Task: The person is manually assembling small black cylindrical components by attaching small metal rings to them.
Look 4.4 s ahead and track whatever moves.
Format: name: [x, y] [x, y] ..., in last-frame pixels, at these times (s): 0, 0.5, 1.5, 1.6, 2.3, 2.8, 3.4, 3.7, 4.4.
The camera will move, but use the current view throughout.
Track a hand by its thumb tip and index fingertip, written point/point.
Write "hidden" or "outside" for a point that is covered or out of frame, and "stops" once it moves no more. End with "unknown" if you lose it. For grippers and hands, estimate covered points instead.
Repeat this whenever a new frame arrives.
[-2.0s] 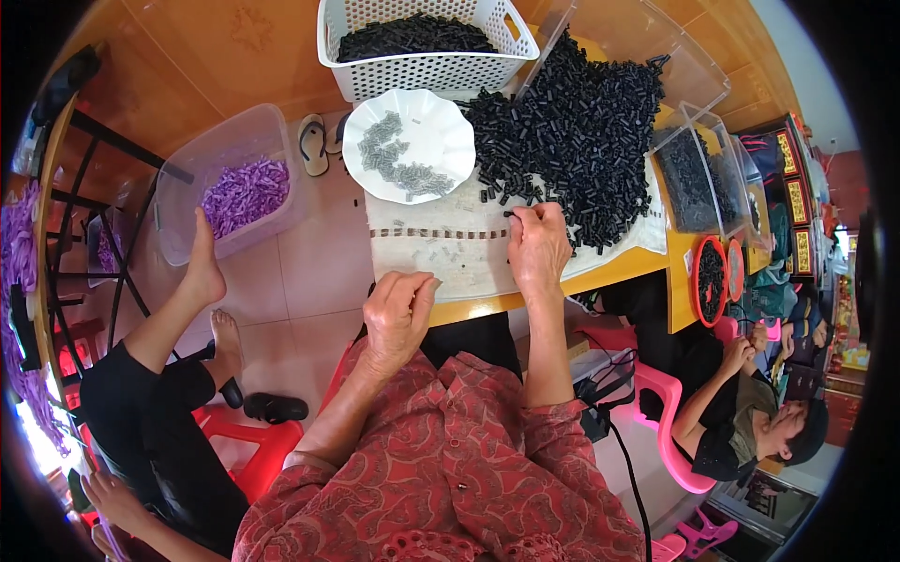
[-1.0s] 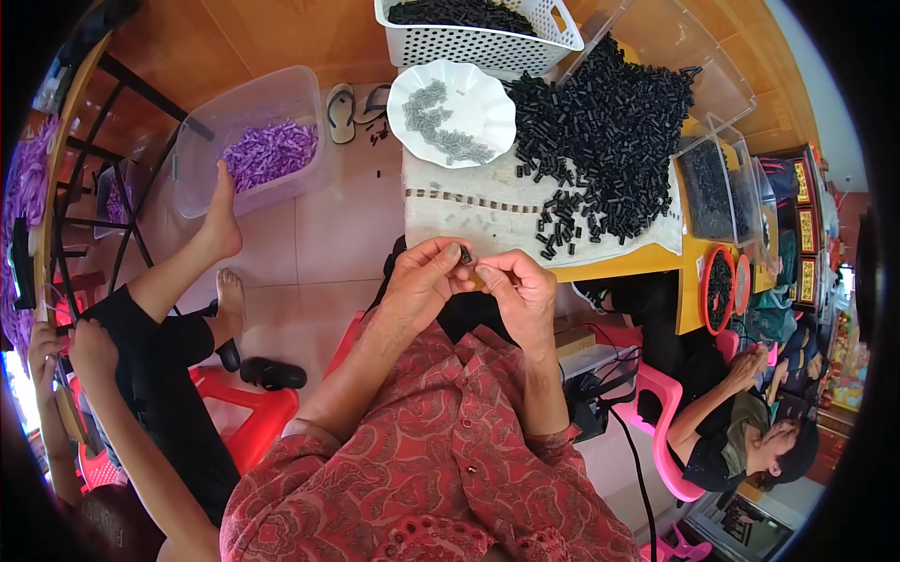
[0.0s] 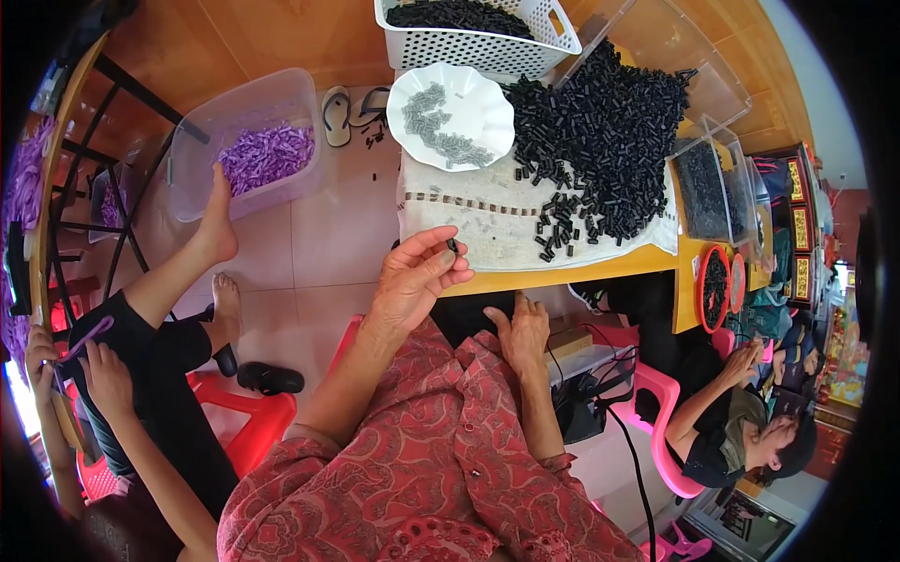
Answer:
left hand: [444, 254]/[453, 230] [457, 267]/[459, 236] [439, 251]/[447, 238] stops
right hand: [489, 310]/[520, 295] [503, 318]/[519, 313] [520, 308]/[523, 304] [524, 281]/[527, 275] [497, 237]/[499, 232] [480, 263]/[486, 261] [477, 264]/[485, 262] [474, 263]/[483, 261] [482, 266]/[482, 268]

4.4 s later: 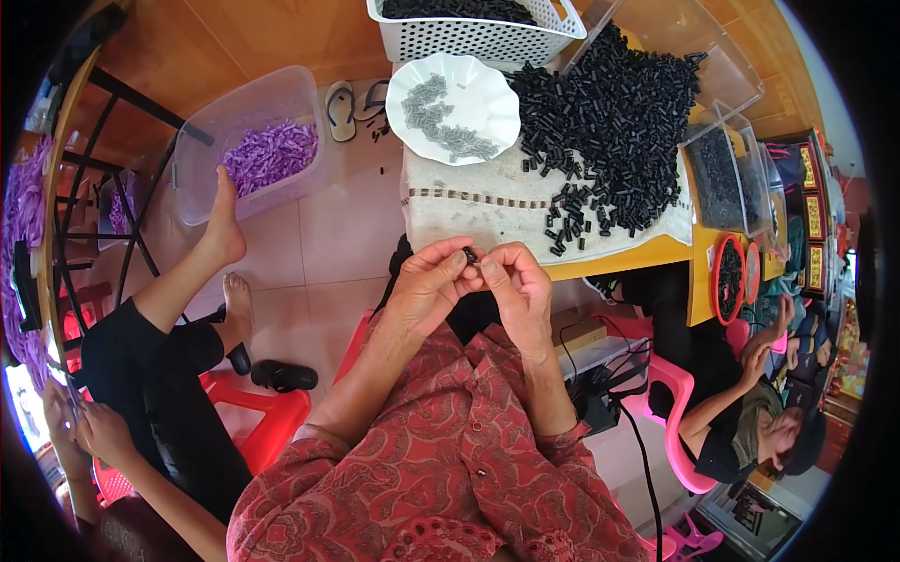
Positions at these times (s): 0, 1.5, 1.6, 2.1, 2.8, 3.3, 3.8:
small black plastic plunger: hidden hidden hidden [532, 240] [498, 262] [494, 268] [489, 264]
right hand: [487, 263]/[487, 265] [562, 220]/[553, 205] [564, 219]/[555, 208] [537, 244]/[534, 229] [508, 270]/[503, 255] [507, 272]/[500, 256] [496, 274]/[492, 263]

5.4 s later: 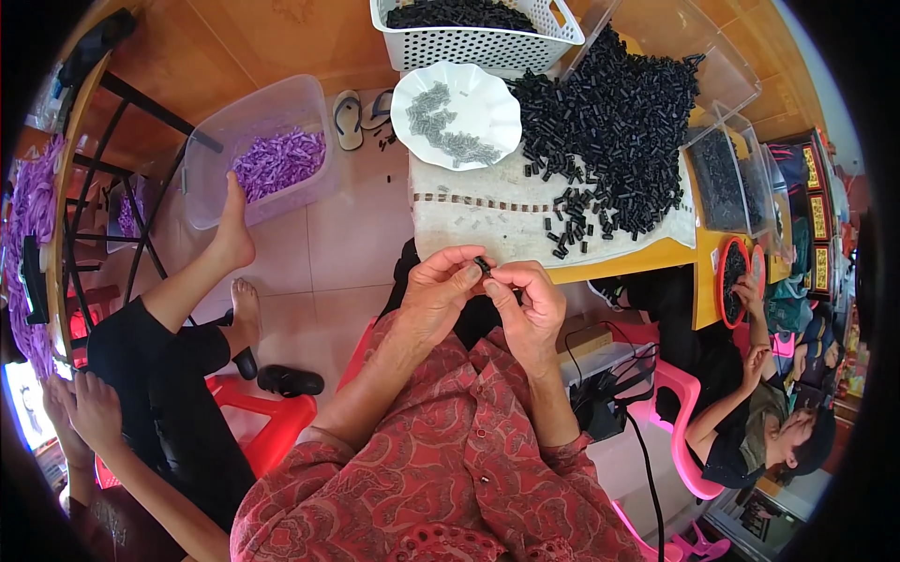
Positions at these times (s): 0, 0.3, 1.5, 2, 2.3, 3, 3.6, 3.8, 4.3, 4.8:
black cylindrical plastic shell: [481, 264] [480, 264] [478, 269] [483, 270] [483, 273] [481, 271] [485, 277] stops
small black plastic plunger: [487, 273] [486, 271] [483, 274] [486, 278] [486, 281] stops
left hand: [470, 269]/[479, 251] [468, 270]/[477, 252] [470, 272]/[477, 255] [469, 273]/[478, 257] [471, 276]/[482, 259] [467, 274]/[477, 254] [470, 277]/[482, 261] [474, 277]/[484, 253] [472, 278]/[487, 256] [480, 301]/[493, 255]

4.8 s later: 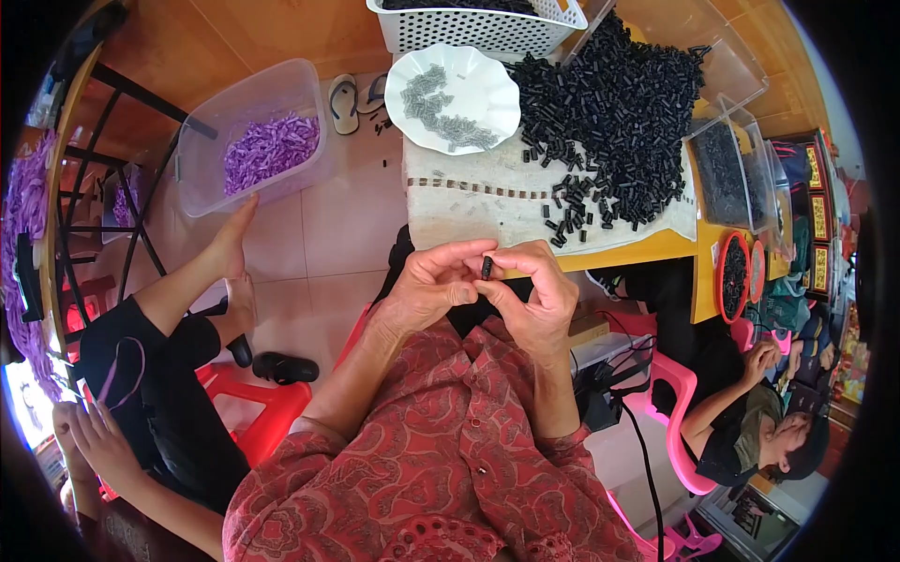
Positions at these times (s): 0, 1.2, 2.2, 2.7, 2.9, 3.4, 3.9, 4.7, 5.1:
black cylindrical plastic shell: hidden hidden hidden hidden hidden hidden hidden [546, 214] [513, 235]
left hand: [476, 290]/[490, 243] [474, 270]/[485, 233] [467, 258]/[482, 233] [467, 260]/[480, 236] [468, 254]/[478, 231] [471, 115]/[474, 111] [487, 43]/[482, 39] [467, 250]/[472, 238] [471, 251]/[479, 238]
right hand: [481, 281]/[501, 262] [485, 277]/[499, 253] [477, 277]/[489, 251] [476, 276]/[486, 251] [479, 268]/[488, 246] [503, 255]/[505, 243] [522, 253]/[524, 245] [548, 222]/[555, 217] [515, 245]/[524, 236]

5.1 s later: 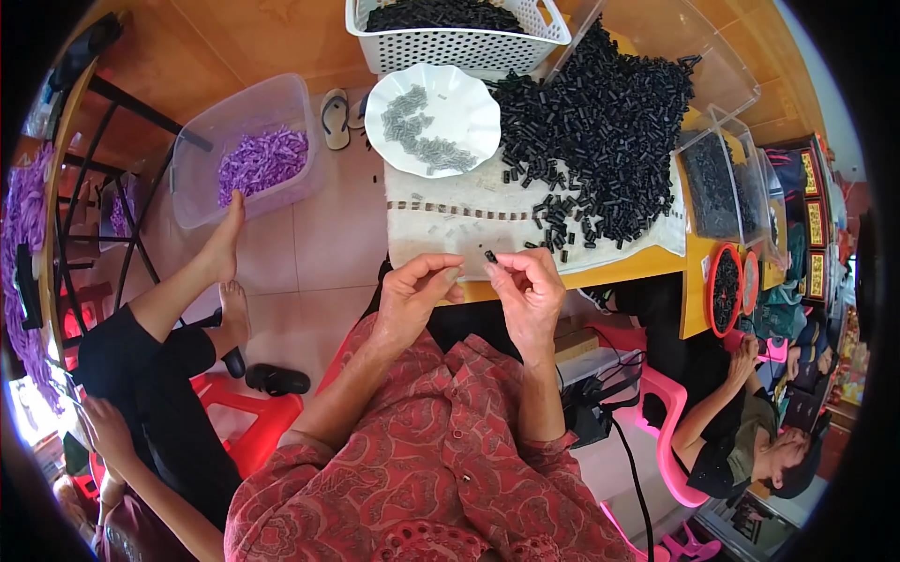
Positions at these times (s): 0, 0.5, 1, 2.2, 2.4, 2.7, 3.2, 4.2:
black cylindrical plastic shell: [491, 257] [461, 279] [450, 278] stops
left hand: [450, 273]/[458, 260] [455, 290]/[464, 269] [437, 280]/[452, 262] [434, 277]/[446, 263] stops
right hand: [493, 267]/[502, 258] [467, 287]/[474, 277] [461, 293]/[466, 279] [478, 271]/[480, 262] [492, 240]/[494, 231] [489, 234]/[491, 227] [494, 248]/[499, 247] [457, 289]/[461, 290]

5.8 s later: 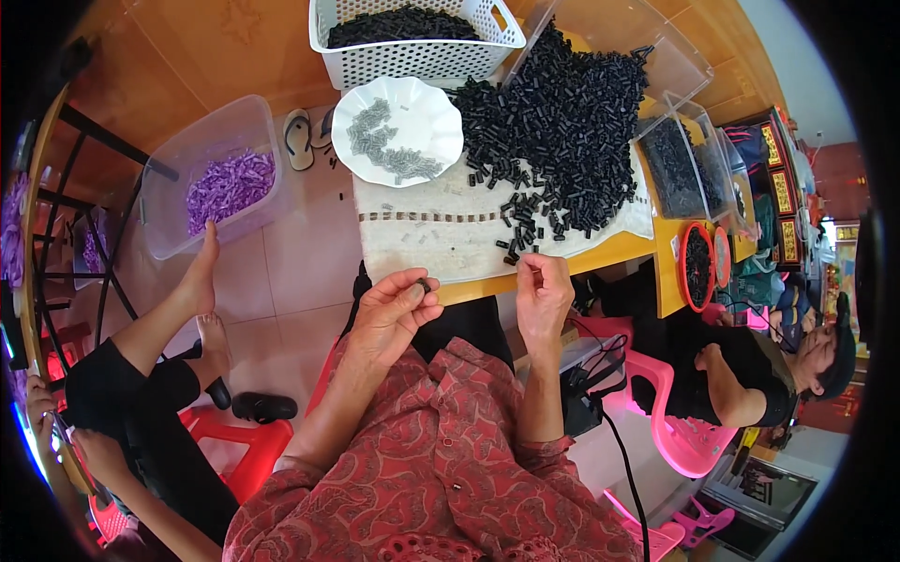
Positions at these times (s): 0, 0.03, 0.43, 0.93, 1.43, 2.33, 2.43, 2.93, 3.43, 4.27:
small black plastic plunger: hidden hidden hidden hidden hidden hidden hidden hidden [479, 254] [441, 290]
right hand: [526, 264]/[530, 260] [527, 261]/[530, 257] [489, 254]/[485, 232] outside unknown

